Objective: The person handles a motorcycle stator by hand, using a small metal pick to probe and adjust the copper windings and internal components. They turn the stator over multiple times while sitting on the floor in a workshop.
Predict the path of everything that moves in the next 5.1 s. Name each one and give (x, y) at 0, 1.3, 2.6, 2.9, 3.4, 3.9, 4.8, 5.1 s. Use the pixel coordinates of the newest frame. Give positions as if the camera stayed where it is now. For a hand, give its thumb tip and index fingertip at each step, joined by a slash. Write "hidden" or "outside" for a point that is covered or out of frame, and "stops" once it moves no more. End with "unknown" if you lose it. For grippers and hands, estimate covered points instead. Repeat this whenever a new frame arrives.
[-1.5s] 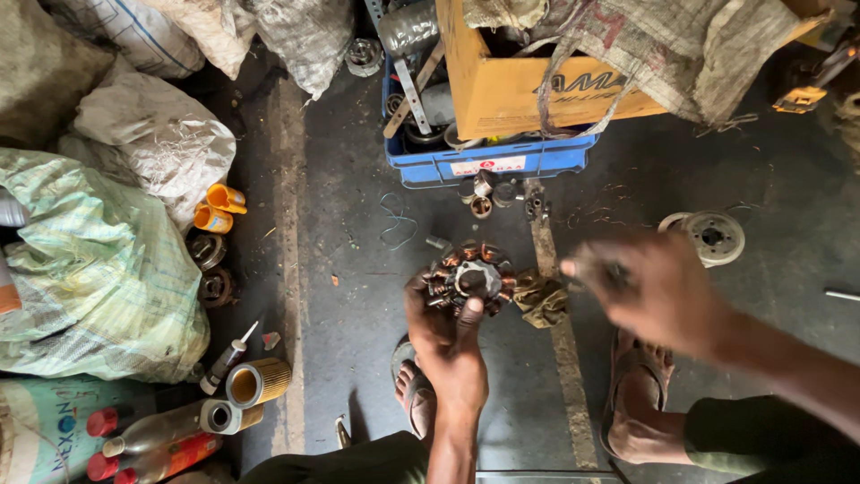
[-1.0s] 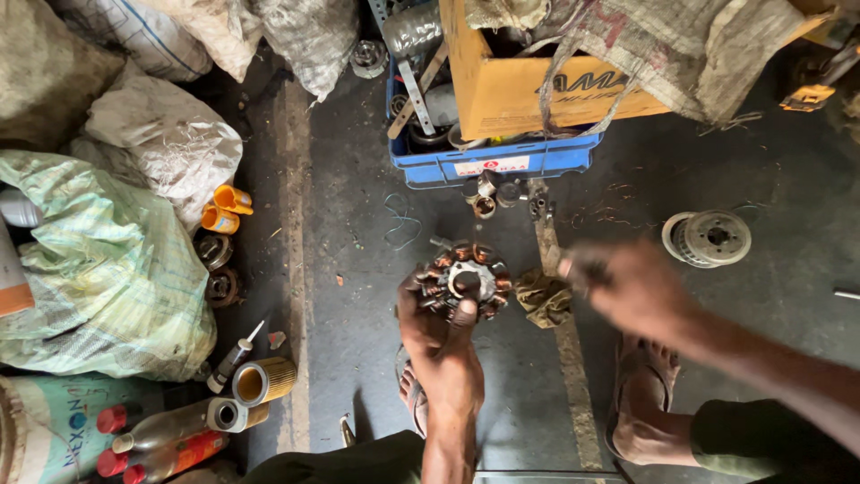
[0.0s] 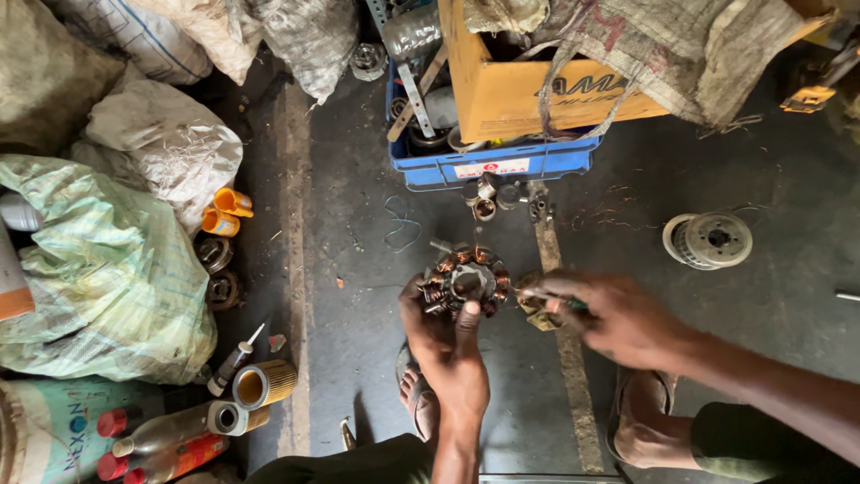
motorcycle stator with copper windings: (466, 282) (480, 281) (470, 284) (491, 291) (490, 289) (478, 285) (459, 281) (451, 280)
small metal pick with dark green handle: (562, 300) (575, 283) hidden (559, 372) (560, 380) (561, 387) hidden hidden
left hand: (473, 303)/(432, 272) (490, 300)/(451, 275) (479, 303)/(441, 278) (500, 312)/(456, 288) (498, 310)/(461, 279) (486, 305)/(447, 278) (465, 298)/(436, 273) (459, 298)/(424, 272)
right hand: (551, 313)/(531, 286) (549, 298)/(542, 288) (528, 360)/(519, 362) (532, 370)/(535, 363) (570, 259)/(560, 263) (558, 380)/(525, 368) (550, 362)/(536, 360) (600, 226)/(582, 223)

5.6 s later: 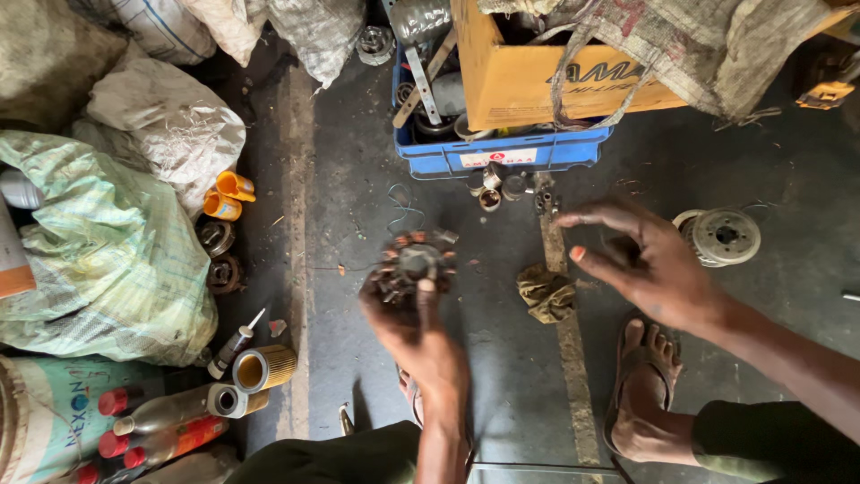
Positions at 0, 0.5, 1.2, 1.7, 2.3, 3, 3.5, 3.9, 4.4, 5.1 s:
motorcycle stator with copper windings: (415, 268) (410, 268) (473, 274) (469, 276) (461, 277) (452, 271) (475, 273) (473, 272) (459, 272) (441, 274)
small metal pick with dark green handle: hidden hidden hidden hidden hidden hidden (571, 280) (573, 318) hidden hidden
left hand: (429, 281)/(388, 264) (423, 280)/(385, 265) (482, 295)/(439, 268) (478, 296)/(439, 268) (468, 298)/(432, 271) (462, 290)/(427, 265) (482, 295)/(439, 267) (482, 291)/(438, 267) (470, 292)/(431, 266) (452, 291)/(420, 268)
right hand: (578, 263)/(567, 229) (569, 257)/(552, 226) (542, 299)/(542, 312) (552, 256)/(546, 257) (563, 245)/(555, 243) (587, 227)/(580, 224) (533, 291)/(523, 274) (536, 330)/(528, 318) (553, 285)/(544, 276) (582, 289)/(569, 278)

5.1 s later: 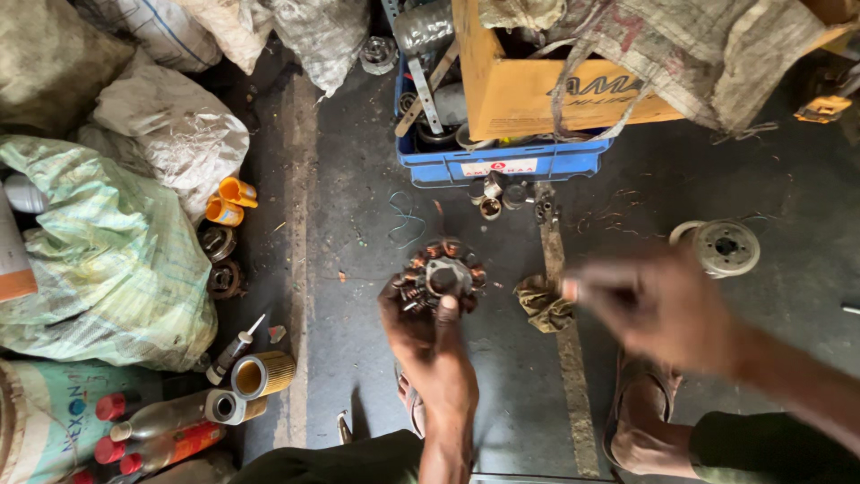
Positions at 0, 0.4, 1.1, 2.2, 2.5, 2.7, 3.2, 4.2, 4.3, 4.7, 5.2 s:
motorcycle stator with copper windings: (442, 278) (421, 278) (444, 282) (445, 279) (455, 283) (448, 281) (441, 278) (503, 289) (494, 286) (480, 284) (473, 281)
small metal pick with dark green handle: hidden hidden (570, 301) hidden hidden (592, 281) hidden hidden hidden (577, 331) (573, 386)
left hand: (453, 295)/(422, 272) (428, 295)/(399, 273) (452, 305)/(420, 273) (455, 298)/(426, 274) (462, 300)/(430, 273) (454, 299)/(427, 275) (445, 296)/(419, 274) (509, 311)/(478, 273) (501, 306)/(472, 273) (485, 302)/(460, 272) (479, 298)/(447, 271)
right hand: (582, 296)/(570, 285) (570, 306)/(552, 295) (546, 316)/(531, 299) (572, 297)/(560, 290) (558, 392)/(533, 369) (570, 279)/(564, 274) (555, 398)/(552, 389) (561, 292)/(550, 293) (558, 294)/(559, 301) (540, 335)/(554, 346) (557, 376)/(547, 377)

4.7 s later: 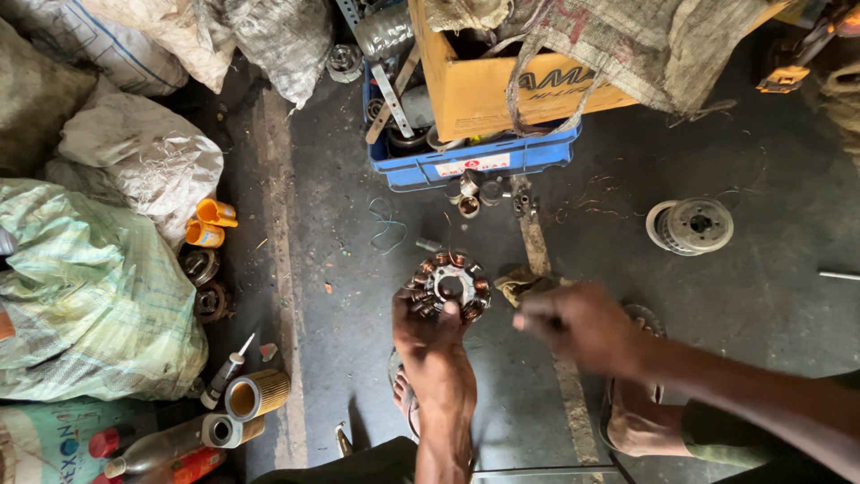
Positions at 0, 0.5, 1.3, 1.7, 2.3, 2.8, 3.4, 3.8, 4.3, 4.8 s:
motorcycle stator with copper windings: (449, 286) (443, 284) (415, 285) (412, 284) (450, 290) (439, 285) (448, 289) (443, 286) (426, 283) (438, 287)
small metal pick with dark green handle: (551, 323) (551, 378) (569, 387) (588, 263) (565, 306) (544, 347) (554, 275) (565, 267) (559, 315) (562, 318)
left hand: (455, 304)/(429, 277) (450, 300)/(417, 276) (421, 298)/(389, 280) (416, 302)/(387, 281) (459, 308)/(425, 282) (448, 299)/(417, 280) (451, 307)/(421, 278) (451, 304)/(421, 270) (423, 298)/(415, 270) (422, 303)/(424, 280)
right hand: (515, 330)/(531, 339) (534, 369)/(525, 372) (563, 387)/(535, 374) (572, 260)/(549, 243) (513, 293)/(506, 299) (510, 331)/(503, 336) (526, 277)/(514, 266) (525, 271)/(524, 263) (528, 317)/(519, 323) (539, 316)/(526, 312)

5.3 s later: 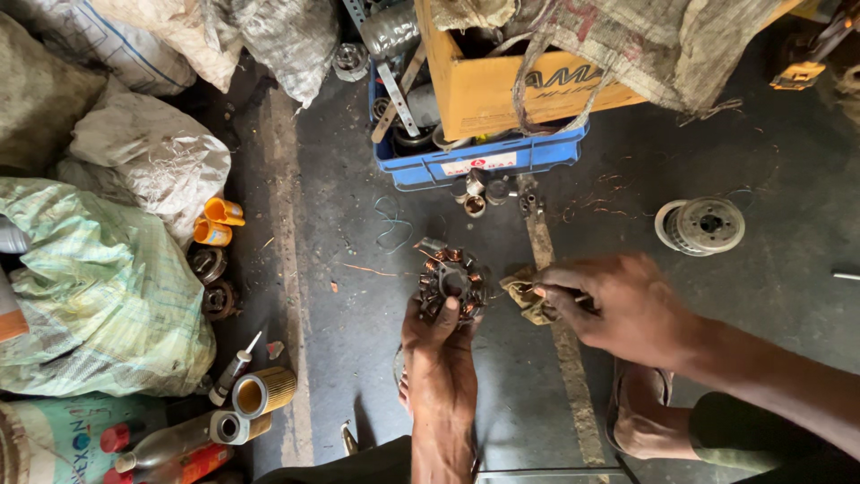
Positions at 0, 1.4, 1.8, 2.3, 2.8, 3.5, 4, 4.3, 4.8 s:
motorcycle stator with copper windings: (453, 284) (446, 297) (445, 302) (455, 303) (460, 308) (466, 309) (479, 311) stops
small metal pick with dark green handle: (580, 298) (522, 307) (512, 310) (507, 328) (545, 314) (524, 305) (529, 300) stops
left hand: (449, 304)/(437, 281) (428, 313)/(441, 293) (438, 321)/(437, 294) (457, 319)/(442, 306) (465, 327)/(442, 309) (474, 330)/(441, 312) (490, 336)/(452, 315) (476, 332)/(456, 311) (476, 333)/(455, 312)
right hand: (551, 294)/(535, 283) (567, 343)/(513, 298) (528, 328)/(513, 310) (524, 340)/(513, 336) (516, 328)/(504, 300) (541, 319)/(535, 289) (544, 321)/(533, 301) (542, 314)/(544, 313) (543, 319)/(548, 310)

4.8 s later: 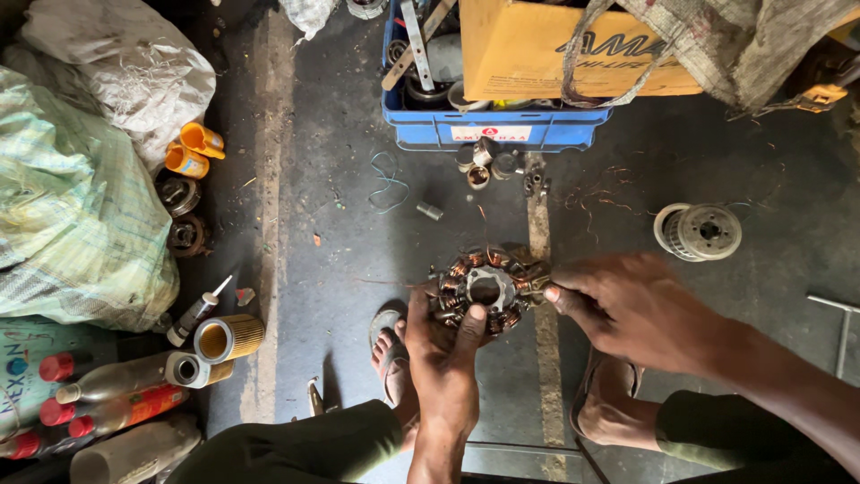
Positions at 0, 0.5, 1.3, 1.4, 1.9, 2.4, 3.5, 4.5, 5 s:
motorcycle stator with copper windings: (484, 289) (482, 292) (452, 288) (444, 281) (445, 282) (459, 288) (478, 292) stops
small metal pick with dark green handle: (540, 280) (551, 279) (575, 284) (578, 285) (565, 273) (581, 332) (563, 292) (568, 307) (593, 245)
left hand: (479, 309)/(458, 284) (478, 312)/(456, 280) (439, 302)/(433, 264) (426, 295)/(423, 265) (426, 300)/(425, 270) (435, 305)/(425, 331) (458, 300)/(470, 276) (461, 306)/(418, 276) (457, 298)/(452, 271)
right hand: (550, 302)/(554, 294) (539, 305)/(545, 314) (542, 315)/(542, 328) (551, 307)/(551, 314) (547, 283)/(534, 260) (535, 325)/(548, 291) (541, 295)/(528, 263) (529, 324)/(535, 311) (562, 272)/(561, 271)

